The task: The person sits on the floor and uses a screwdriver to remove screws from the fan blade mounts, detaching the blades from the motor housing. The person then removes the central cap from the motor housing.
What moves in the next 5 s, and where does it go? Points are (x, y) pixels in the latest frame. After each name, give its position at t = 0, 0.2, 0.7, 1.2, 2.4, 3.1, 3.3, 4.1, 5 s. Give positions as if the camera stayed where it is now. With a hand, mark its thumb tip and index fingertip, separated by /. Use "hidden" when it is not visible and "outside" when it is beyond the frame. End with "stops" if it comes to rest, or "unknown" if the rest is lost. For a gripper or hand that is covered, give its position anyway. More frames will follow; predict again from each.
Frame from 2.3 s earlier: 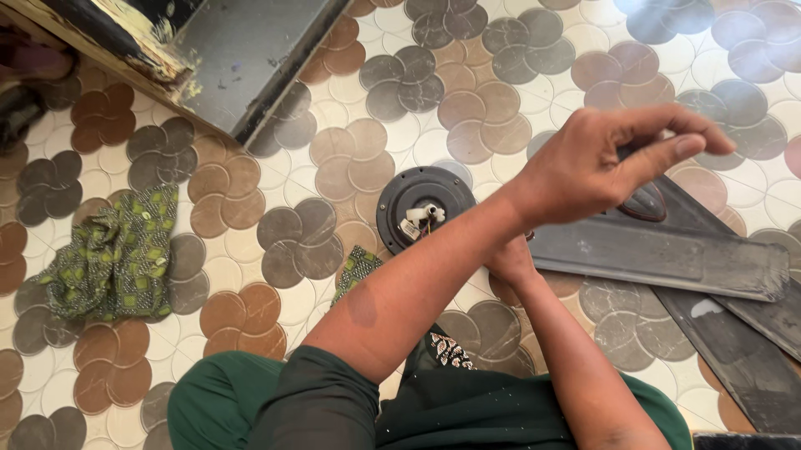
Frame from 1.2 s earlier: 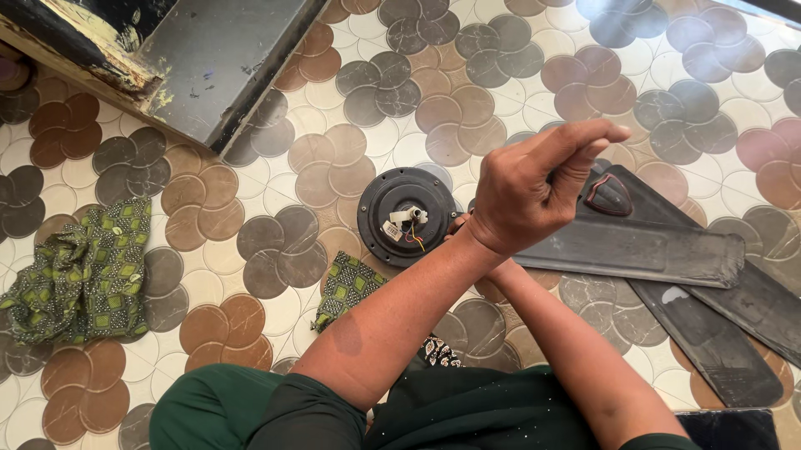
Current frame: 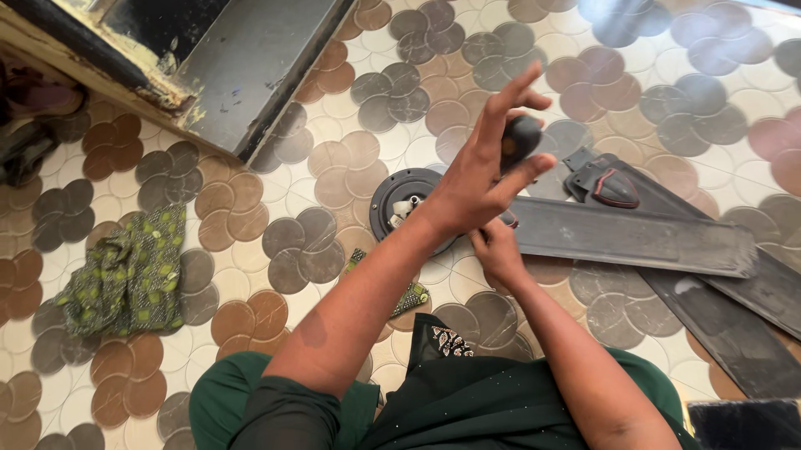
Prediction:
black and yellow screwdriver: (507, 165) (510, 168) (505, 159) (505, 170) (502, 177) (538, 156) (550, 149) (495, 201) (374, 155)
left hand: (553, 166)/(531, 73) (565, 160)/(573, 109) (573, 76)/(592, 96) (581, 127)/(595, 132) (588, 126)/(598, 140) (586, 145)/(608, 157) (575, 137)/(594, 143) (604, 160)/(617, 163) (284, 60)/(287, 66)
right hand: (468, 228)/(469, 220) (464, 231)/(462, 223) (459, 229)/(458, 222) (460, 230)/(458, 223) (454, 239)/(459, 228) (449, 241)/(458, 230) (448, 241)/(457, 225) (445, 234)/(454, 230) (474, 214)/(464, 204)

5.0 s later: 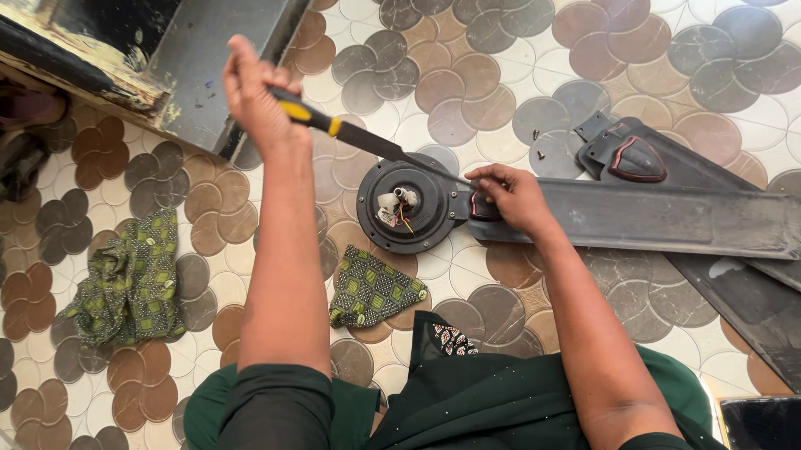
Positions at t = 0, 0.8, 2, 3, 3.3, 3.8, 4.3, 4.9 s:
black and yellow screwdriver: (357, 136) (315, 175) (369, 105) (432, 124) (433, 130) (436, 133) (430, 123) (361, 102)
left hand: (235, 44)/(243, 50) (174, 130)/(196, 131) (291, 11)/(300, 23) (480, 23)/(478, 31) (486, 28)/(483, 34) (476, 96)/(483, 104) (455, 109)/(454, 109) (392, 114)/(401, 98)
right hand: (481, 185)/(469, 175) (454, 205)/(460, 195) (472, 198)/(449, 188) (468, 193)/(453, 186) (468, 193)/(450, 185) (465, 195)/(463, 184) (469, 199)/(466, 189) (469, 204)/(458, 195)

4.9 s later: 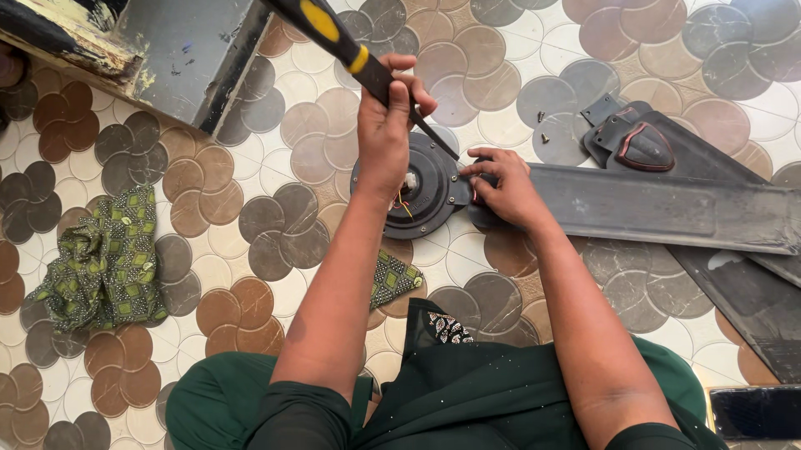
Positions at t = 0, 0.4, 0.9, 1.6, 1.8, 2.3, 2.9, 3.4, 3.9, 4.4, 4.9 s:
black and yellow screwdriver: (368, 71) (394, 88) (426, 91) (436, 91) (441, 93) (446, 93) (442, 98) (477, 121) (476, 72) (467, 106) (459, 137)
left hand: (402, 86)/(411, 68) (421, 99)/(432, 86) (449, 108)/(462, 96) (457, 107)/(471, 98) (463, 110)/(478, 99) (466, 110)/(482, 100) (464, 113)/(480, 103) (488, 143)/(492, 136) (524, 74)/outside outside (572, 15)/(630, 30)
right hand: (475, 184)/(464, 174) (472, 183)/(462, 174) (470, 184)/(461, 176) (469, 184)/(461, 177) (469, 183)/(461, 176) (470, 183)/(462, 175) (470, 183)/(462, 176) (469, 181)/(479, 158) (462, 167)/(468, 161) (464, 183)/(465, 172) (460, 181)/(461, 174)

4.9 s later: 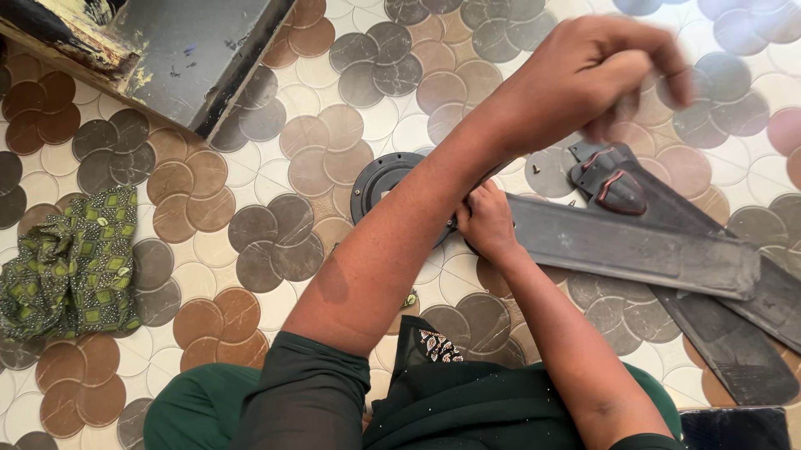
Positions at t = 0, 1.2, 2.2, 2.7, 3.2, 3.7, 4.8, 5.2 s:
black and yellow screwdriver: (507, 162) hidden (371, 183) (411, 146) (436, 141) (455, 139) (474, 141) (476, 162)
left hand: (629, 72)/(677, 92) (541, 93)/(557, 107) (382, 183)/(382, 145) (429, 140)/(429, 108) (450, 138)/(454, 111) (472, 138)/(481, 114) (510, 126)/(501, 86) (538, 98)/(569, 97)
right hand: (459, 203)/(461, 197) (450, 210)/(455, 186) (467, 264)/(464, 184) (457, 201)/(458, 191) (469, 195)/(462, 182) (474, 199)/(472, 193) (472, 202)/(465, 194) (458, 211)/(467, 185)

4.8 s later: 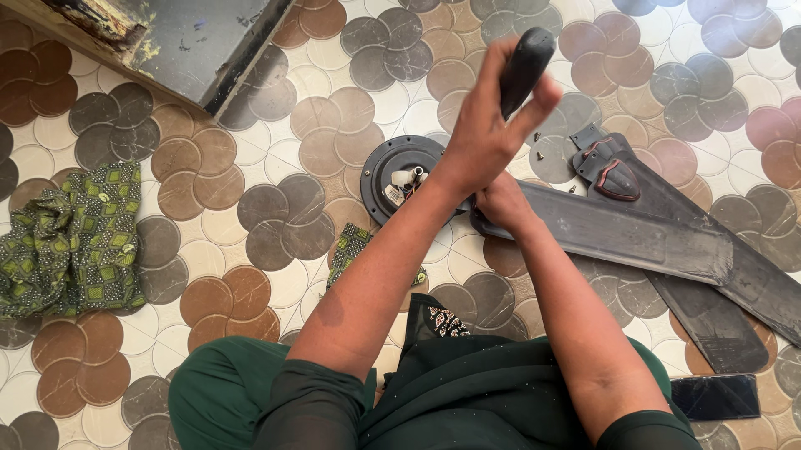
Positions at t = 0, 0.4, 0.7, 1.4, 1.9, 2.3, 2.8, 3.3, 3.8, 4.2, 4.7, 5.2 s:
black and yellow screwdriver: (511, 106) (514, 125) (516, 139) hidden hidden hidden (599, 121) (555, 125) (506, 106) (532, 115) (508, 122) (542, 80)
left hand: (551, 89)/(537, 56) (586, 60)/(612, 60) (600, 51)/(611, 75) (601, 74)/(608, 91) (602, 86)/(613, 94) (633, 87)/(647, 70) (633, 125)/(649, 107) (607, 106)/(602, 82) (526, 63)/(522, 68) (536, 70)/(565, 73) (528, 20)/(544, 19) (577, 40)/outside
right hand: (476, 181)/(469, 174) (464, 189)/(472, 164) (466, 184)/(466, 173) (451, 190)/(470, 161) (462, 188)/(469, 179) (452, 195)/(458, 179) (465, 185)/(464, 168) (459, 188)/(468, 165) (457, 187)/(466, 175) stops

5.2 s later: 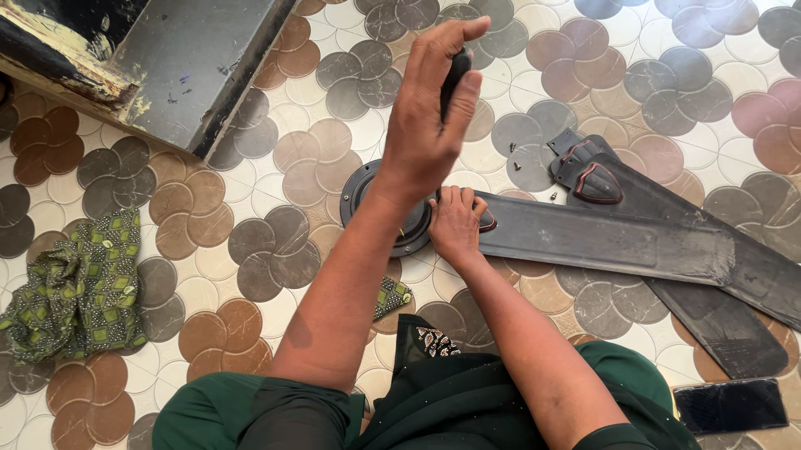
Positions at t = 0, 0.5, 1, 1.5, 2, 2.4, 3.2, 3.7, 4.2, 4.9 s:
black and yellow screwdriver: (447, 112) (423, 121) (442, 135) (460, 122) (452, 119) (447, 128) (425, 139) (439, 142) (443, 206) (465, 139)
left hand: (472, 73)/(477, 36) (446, 55)/(436, 33) (438, 90)/(460, 48) (491, 119)/(475, 52) (482, 113)/(485, 66) (470, 120)/(484, 80) (465, 107)/(421, 102) (483, 137)/(454, 81) (437, 229)/(426, 173) (422, 208)/(421, 206)
right hand: (431, 203)/(440, 195) (429, 206)/(437, 197) (428, 206)/(438, 199) (436, 210)/(433, 193) (442, 217)/(439, 204) (424, 215)/(428, 190) (418, 227)/(427, 202) (427, 216)/(430, 187) (458, 203)/(454, 191) (497, 212)/(499, 209)

